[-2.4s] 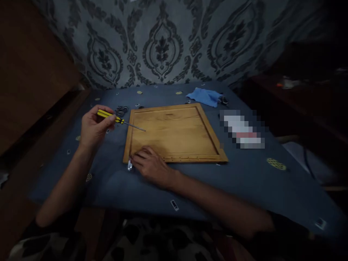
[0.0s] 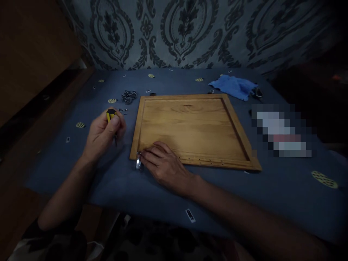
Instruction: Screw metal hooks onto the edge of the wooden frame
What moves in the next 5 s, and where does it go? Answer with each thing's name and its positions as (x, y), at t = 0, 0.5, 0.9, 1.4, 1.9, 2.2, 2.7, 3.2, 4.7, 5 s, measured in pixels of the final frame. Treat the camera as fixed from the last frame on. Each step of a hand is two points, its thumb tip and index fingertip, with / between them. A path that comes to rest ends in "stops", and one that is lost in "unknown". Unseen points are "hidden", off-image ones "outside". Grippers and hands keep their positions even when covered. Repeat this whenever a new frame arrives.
yellow and black screwdriver: (113, 120) (136, 147) (137, 147) (136, 146) (107, 128) (115, 131) (118, 134) stops
left hand: (124, 120)/(126, 130) (140, 155)/(139, 153) (141, 153)/(140, 154) (141, 151)/(138, 153) (96, 113)/(112, 119) (108, 117)/(118, 124) (115, 124)/(123, 128) (119, 126)/(124, 130) (124, 132)/(121, 122) (121, 129)/(118, 120)

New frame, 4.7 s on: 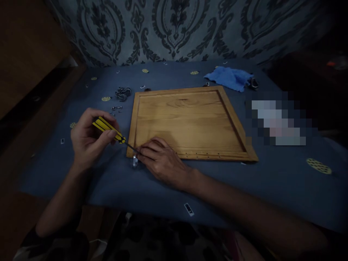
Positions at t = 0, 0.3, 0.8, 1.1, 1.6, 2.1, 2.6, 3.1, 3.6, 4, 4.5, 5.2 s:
left hand: (115, 130)/(112, 120) (112, 127)/(108, 117) (110, 126)/(107, 116) (112, 126)/(109, 116) (113, 127)/(110, 116) (110, 125)/(107, 115) (112, 126)/(108, 116) (111, 125)/(109, 116) (111, 126)/(109, 115) (110, 125)/(109, 115) (119, 131)/(112, 113) (125, 134)/(111, 110)

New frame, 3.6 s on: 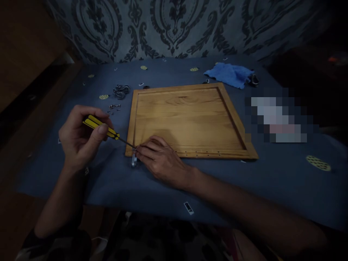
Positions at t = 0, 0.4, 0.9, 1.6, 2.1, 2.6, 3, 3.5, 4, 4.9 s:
left hand: (108, 125)/(106, 114) (107, 125)/(106, 114) (117, 130)/(109, 111) (123, 133)/(107, 108) (120, 133)/(107, 107) (116, 130)/(101, 104) (118, 131)/(105, 106) (120, 132)/(108, 107) (117, 131)/(105, 107) (121, 134)/(107, 106)

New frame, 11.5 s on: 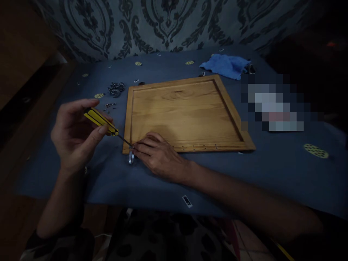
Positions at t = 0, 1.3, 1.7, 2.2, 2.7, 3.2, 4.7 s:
left hand: (112, 128)/(94, 100) (113, 132)/(90, 101) (119, 135)/(94, 102) (121, 136)/(90, 106) (121, 137)/(96, 106) (117, 135)/(103, 107) (118, 132)/(101, 103)

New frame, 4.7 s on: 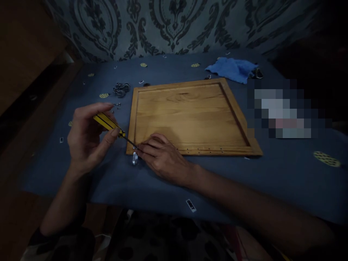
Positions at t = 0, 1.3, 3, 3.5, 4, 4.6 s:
left hand: (124, 133)/(110, 103) (121, 132)/(102, 103) unknown

